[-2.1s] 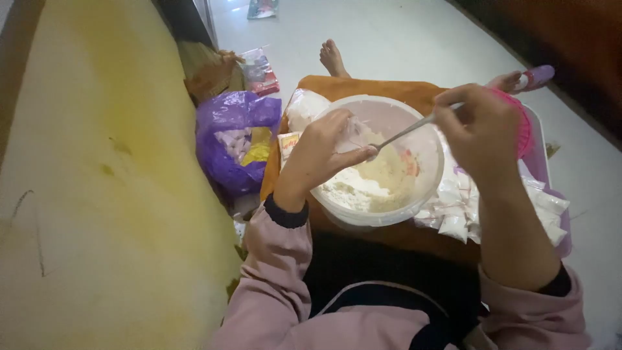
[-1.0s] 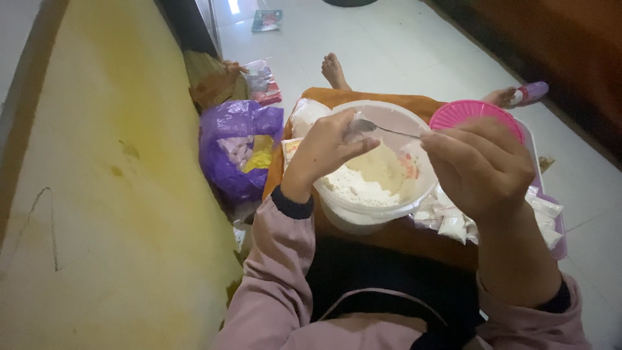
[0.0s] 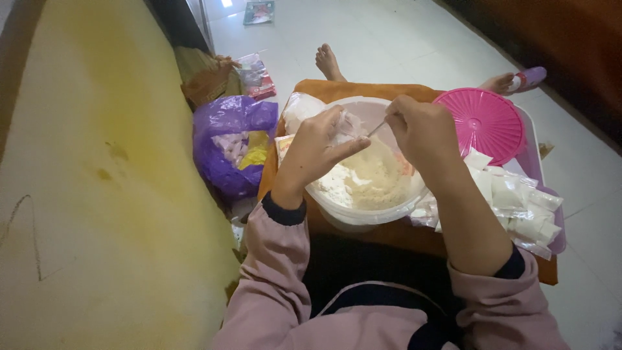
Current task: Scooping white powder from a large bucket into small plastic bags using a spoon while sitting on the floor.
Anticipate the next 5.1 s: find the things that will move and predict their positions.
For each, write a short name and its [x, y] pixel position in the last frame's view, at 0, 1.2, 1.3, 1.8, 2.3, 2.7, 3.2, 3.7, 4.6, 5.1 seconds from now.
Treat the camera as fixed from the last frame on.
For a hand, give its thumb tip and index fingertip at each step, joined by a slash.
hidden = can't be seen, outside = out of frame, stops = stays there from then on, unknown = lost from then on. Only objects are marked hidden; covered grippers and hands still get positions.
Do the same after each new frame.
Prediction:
long metal spoon: [377, 128] [377, 131] [386, 124] [437, 100] [408, 120] [422, 106] [379, 122] [379, 130] [375, 141] [371, 141]
right hand: [392, 117]/[389, 114] [395, 119]/[397, 113] [407, 112]/[413, 105] [482, 85]/[488, 80] [432, 105]/[444, 115] [471, 93]/[476, 109] [398, 112]/[395, 106] [399, 120]/[395, 109] [394, 134]/[389, 124] [388, 130]/[387, 121]

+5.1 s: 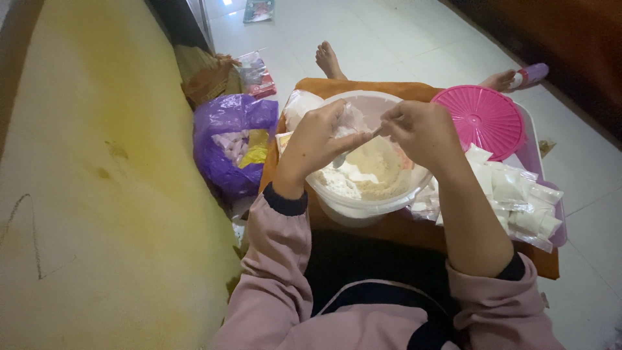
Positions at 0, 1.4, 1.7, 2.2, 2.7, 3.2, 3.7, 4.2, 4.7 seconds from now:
long metal spoon: [371, 137] [415, 104] [401, 118] [400, 109] [378, 126] [381, 133] [374, 138] [371, 137] [388, 123]
right hand: [388, 126]/[387, 117] [467, 87]/[470, 81] [433, 109]/[436, 124] [421, 93]/[419, 99] [395, 115]/[392, 114] [395, 123]/[392, 124] [391, 130]/[386, 118] [392, 124]/[387, 116] [420, 106]/[416, 99]

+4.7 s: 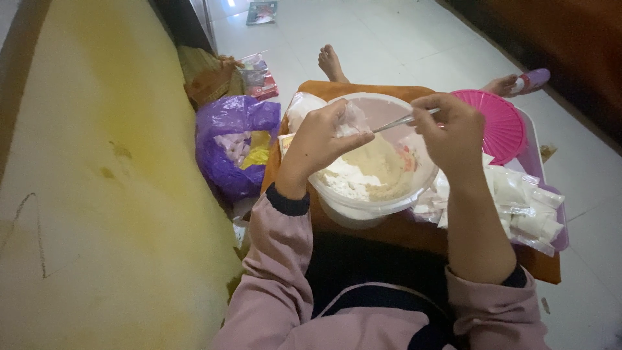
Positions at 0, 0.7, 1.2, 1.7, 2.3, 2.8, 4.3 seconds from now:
long metal spoon: [391, 124] [442, 104] [404, 127] [429, 101] [386, 128] [390, 132] [378, 138]
right hand: [422, 108]/[418, 101] [495, 90]/[495, 83] [431, 116]/[434, 128] [485, 89]/[482, 96] [405, 117]/[406, 115] [406, 118]/[401, 115] [403, 123]/[401, 113]

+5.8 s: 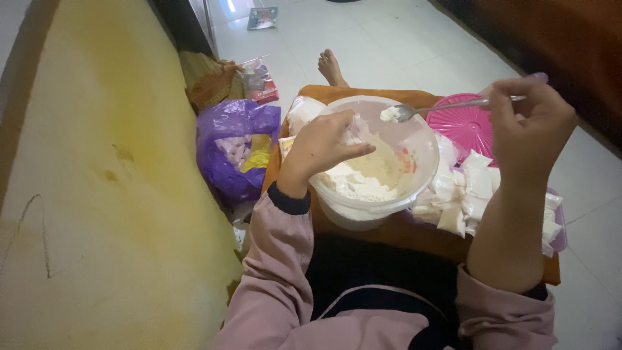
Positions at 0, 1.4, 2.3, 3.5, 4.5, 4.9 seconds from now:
long metal spoon: [450, 106] [441, 112] [404, 126] [382, 127] [382, 141] [378, 142]
small clear plastic bag: [356, 130] [357, 130] [352, 125] [348, 117] stops
left hand: [371, 147]/[350, 129] [372, 148]/[352, 123] [368, 141]/[354, 119] [369, 121]/[350, 126] [370, 126]/[349, 129] [371, 126]/[350, 129]
right hand: [499, 90]/[497, 86] [495, 86]/[495, 88] [433, 112]/[433, 129] [399, 116]/[397, 115] [398, 133]/[393, 128] [399, 130]/[397, 124]

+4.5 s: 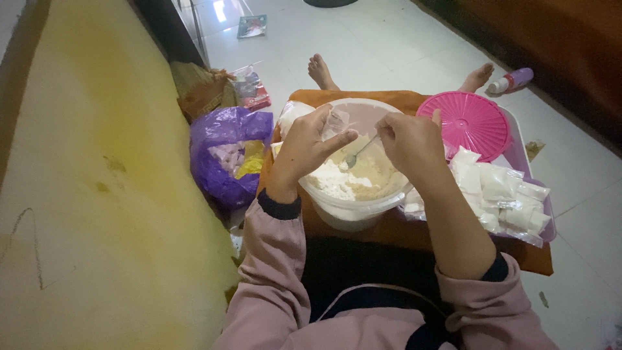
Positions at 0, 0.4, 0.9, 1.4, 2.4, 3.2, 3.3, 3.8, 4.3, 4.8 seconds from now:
long metal spoon: [370, 142] [367, 144] [368, 133] [431, 109] [423, 114] [404, 116] [389, 121] [371, 139] [370, 144] [367, 142]
small clear plastic bag: [335, 122] [336, 122] [336, 124] [337, 125] [342, 133] [339, 127] stops
left hand: [355, 128]/[335, 132] [356, 128]/[336, 132] [355, 130]/[335, 132] [353, 138]/[335, 132] [357, 150]/[338, 129] [356, 140]/[333, 134] [357, 139]/[338, 127] [359, 138]/[339, 119] stops
right hand: [385, 133]/[380, 129] [386, 131]/[384, 125] [397, 119]/[392, 113] [482, 95]/[480, 88] [476, 94]/[475, 92] [432, 103]/[429, 108] [408, 103]/[406, 109] [385, 126]/[382, 125] [383, 131]/[380, 129] [385, 128]/[381, 121]

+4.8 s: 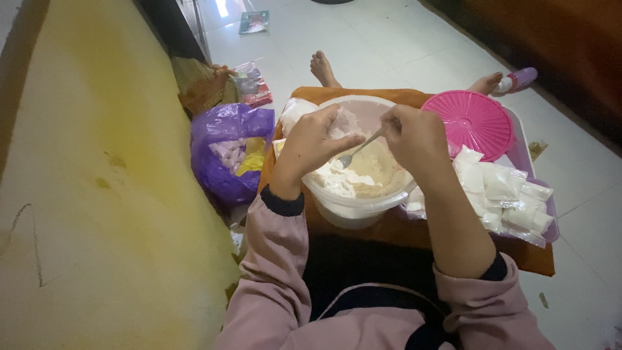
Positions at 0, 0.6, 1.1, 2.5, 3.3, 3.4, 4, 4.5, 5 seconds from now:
long metal spoon: [370, 140] [371, 139] [370, 140] [370, 141] [370, 141] [369, 141] [370, 141] [415, 113] [431, 105]
left hand: [364, 136]/[340, 112] [365, 136]/[341, 115] [363, 136]/[344, 123] [361, 137]/[342, 131] [363, 136]/[340, 131] [362, 136]/[340, 131] [362, 136]/[340, 133] [359, 140]/[342, 126] [361, 146]/[341, 124]
right hand: [390, 126]/[385, 118] [391, 124]/[389, 115] [392, 125]/[389, 116] [394, 125]/[391, 116] [393, 127]/[391, 115] [393, 127]/[391, 116] [394, 125]/[391, 115] [456, 93]/[455, 89] [483, 88]/[480, 80]

